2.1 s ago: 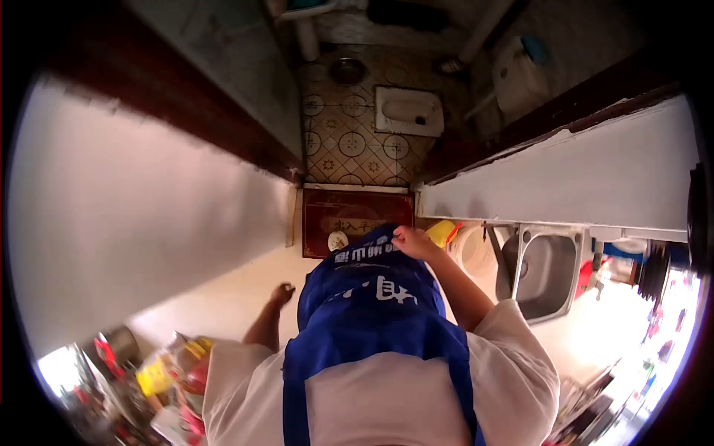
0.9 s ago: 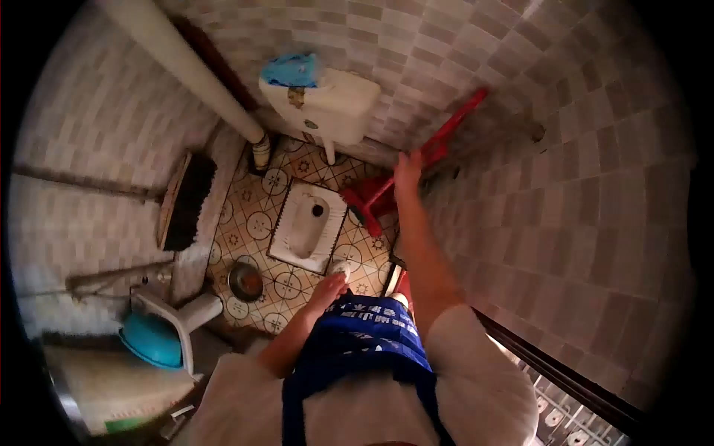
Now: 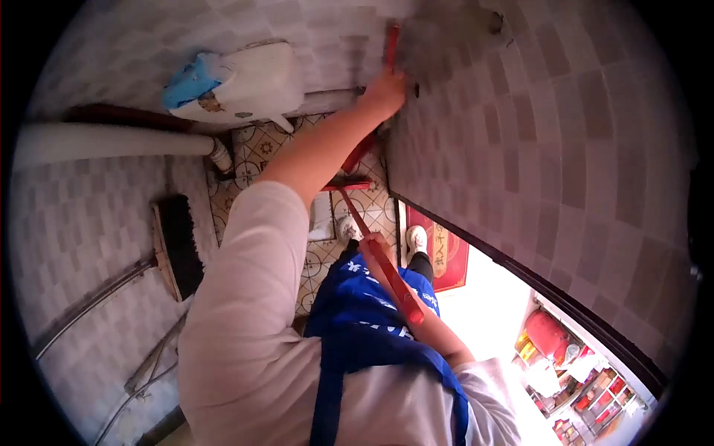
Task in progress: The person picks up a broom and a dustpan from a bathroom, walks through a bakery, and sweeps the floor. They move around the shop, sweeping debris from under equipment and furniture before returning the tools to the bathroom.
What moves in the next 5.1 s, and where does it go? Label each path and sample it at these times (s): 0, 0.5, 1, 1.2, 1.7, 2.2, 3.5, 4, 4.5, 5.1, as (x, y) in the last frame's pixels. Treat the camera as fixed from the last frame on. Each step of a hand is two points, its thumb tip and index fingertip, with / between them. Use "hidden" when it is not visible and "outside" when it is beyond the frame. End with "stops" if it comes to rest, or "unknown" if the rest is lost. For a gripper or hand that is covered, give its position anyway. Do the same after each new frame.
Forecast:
red broom: (369, 239) (391, 255) (375, 259) (384, 258) (486, 301) (555, 300) (631, 198) (633, 138) (623, 100) (624, 101)
red long-handled dustpan: (373, 136) (309, 148) (249, 243) (255, 249) (297, 272) (366, 284) (562, 224) (582, 164) (603, 72) (591, 23)
left hand: (398, 95)/(401, 86) (257, 172)/(255, 168) (248, 314)/(248, 320) (254, 307)/(258, 312) (298, 291)/(298, 292) (363, 298)/(362, 298) (566, 232)/(568, 236) (591, 178)/(591, 182) (615, 85)/(616, 87) (594, 17)/(596, 21)
right hand: (361, 246)/(366, 240) (387, 250)/(390, 253) (371, 251)/(371, 257) (380, 250)/(381, 253) (507, 312)/(499, 315) (555, 293)/(558, 301) (632, 199)/(633, 200) (633, 135)/(635, 138) (622, 99)/(625, 102) (622, 99)/(624, 99)

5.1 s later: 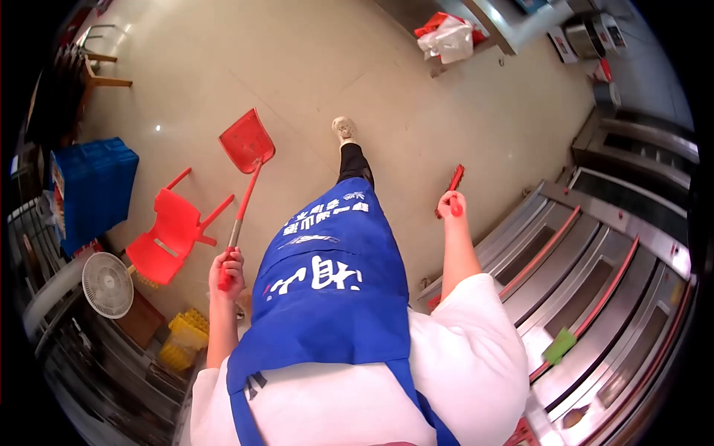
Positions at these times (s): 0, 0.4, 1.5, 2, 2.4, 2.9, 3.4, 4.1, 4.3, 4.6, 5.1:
red broom: (454, 198) (376, 52) (352, 12) (184, 48) (157, 258) (239, 391) (261, 418) (243, 426) (238, 423) (231, 419) (224, 415)
red long-handled dustpan: (252, 183) (250, 123) (250, 196) (238, 198) (283, 336) (286, 414) (292, 429) (230, 420) (214, 405) (198, 387) (189, 385)
left hand: (226, 253)/(236, 248) (231, 211)/(242, 200) (295, 227)/(299, 220) (277, 186)/(275, 178) (306, 318)/(308, 317) (308, 407)/(303, 404) (304, 425)/(303, 422) (223, 418)/(224, 416) (204, 402)/(206, 401) (183, 383)/(185, 382) (168, 384)/(166, 377)
right hand: (450, 191)/(454, 194) (375, 43)/(375, 44) outside (182, 52)/(182, 50) (152, 260)/(148, 259) (238, 390)/(236, 393) (260, 417)/(261, 418) (241, 425)/(243, 427) (237, 422)/(238, 424) (231, 419)/(232, 420) (226, 419)/(228, 416)

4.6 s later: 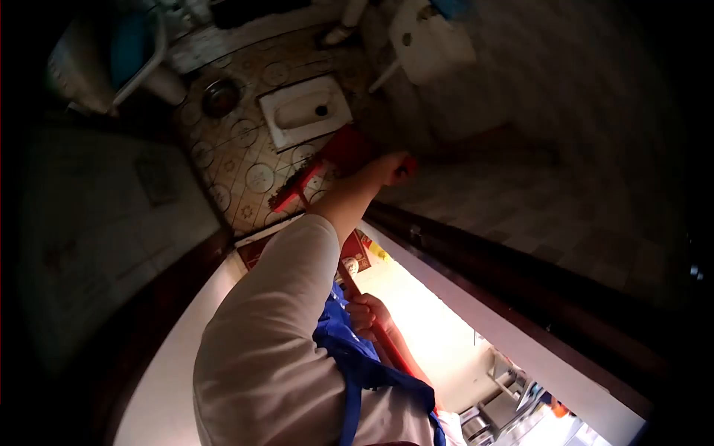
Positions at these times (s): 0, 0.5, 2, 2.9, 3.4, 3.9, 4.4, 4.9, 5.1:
red broom: (354, 292) (360, 268) (487, 368) (534, 289) (554, 306) (550, 299) (576, 296) (561, 318) (556, 318)
red long-handled dustpan: (363, 156) (381, 142) hidden hidden hidden hidden hidden hidden hidden
left hand: (412, 153)/(413, 163) (448, 135)/(455, 142) (475, 329)/(469, 321) (496, 333)/(491, 334) (523, 287)/(519, 286) (534, 321)/(529, 321) (531, 316)/(526, 317) (583, 238)/(582, 234) (596, 299)/(594, 299)
right hand: (360, 298)/(351, 296) (362, 283)/(351, 276) (477, 378)/(476, 376) (533, 298)/(530, 297) (557, 314)/(554, 316) (553, 304)/(551, 304) (577, 300)/(576, 300) (560, 323)/(561, 322) (555, 315)/(557, 315)

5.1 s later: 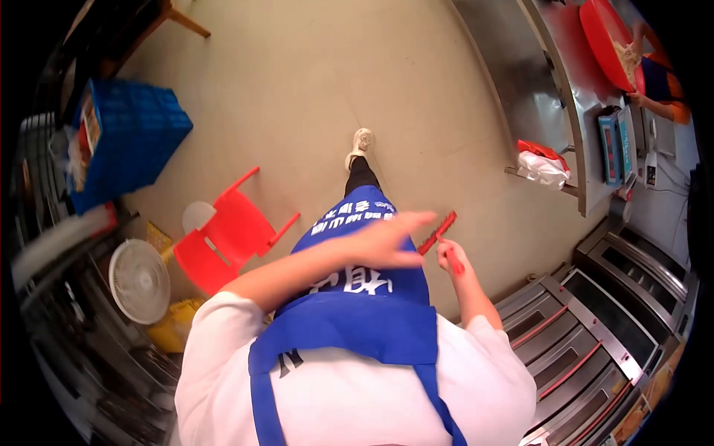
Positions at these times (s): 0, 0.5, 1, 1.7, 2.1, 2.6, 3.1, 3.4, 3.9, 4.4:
red broom: (448, 252) (404, 5) (455, 5) outside (481, 5) outside outside outside outside outside
left hand: (419, 259)/(430, 218) outside outside outside outside outside outside outside outside outside
right hand: (445, 238)/(446, 242) (377, 15)/(379, 17) (435, 31)/(434, 31) outside (464, 28)/(464, 28) outside outside outside outside outside

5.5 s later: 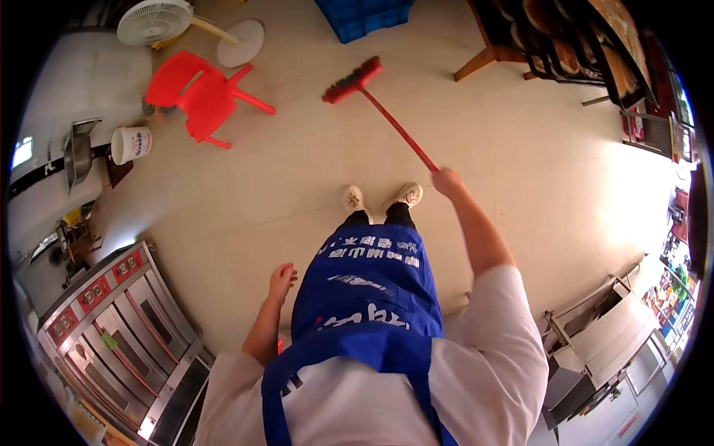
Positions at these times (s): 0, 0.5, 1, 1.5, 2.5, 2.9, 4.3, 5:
red broom: (424, 157) (474, 173) (563, 211) (540, 184) (573, 178) (573, 249) (506, 304) (603, 268)
left hand: (291, 266)/(293, 265) (314, 287)/(313, 288) (330, 204)/(329, 207) (368, 161)/(361, 163) (514, 177)/(505, 173) (501, 172)/(493, 171) (593, 209)/(590, 203) (627, 275)/(626, 273)
right hand: (434, 174)/(438, 176) (489, 193)/(492, 195) (573, 226)/(578, 236) (544, 196)/(541, 204) (573, 186)/(566, 191) (575, 262)/(566, 272) (495, 325)/(483, 331) (592, 249)/(593, 250)

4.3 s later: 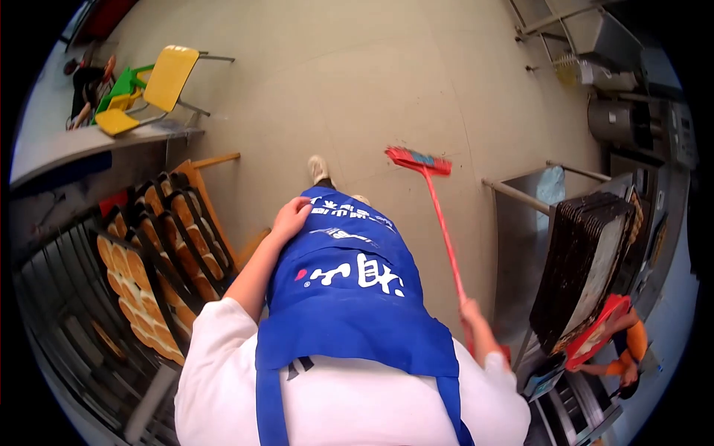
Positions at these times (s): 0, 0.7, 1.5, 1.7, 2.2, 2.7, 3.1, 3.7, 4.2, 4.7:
red broom: (452, 259) (409, 82) (488, 149) (488, 190) (512, 77) (527, 124) (489, 26) (505, 27) outside outside
left hand: (310, 206)/(308, 201) (405, 38)/(401, 46) (512, 122)/(505, 115) (495, 171)/(491, 171) (566, 75)/(548, 62) (526, 109)/(523, 112) (520, 7)/(510, 2) outside outside outside
right hand: (461, 292)/(459, 309) (390, 85)/(390, 83) (467, 165)/(465, 161) (469, 195)/(468, 196) (466, 62)/(463, 62) (504, 129)/(503, 130) (452, 30)/(450, 31) (488, 46)/(492, 49) outside outside

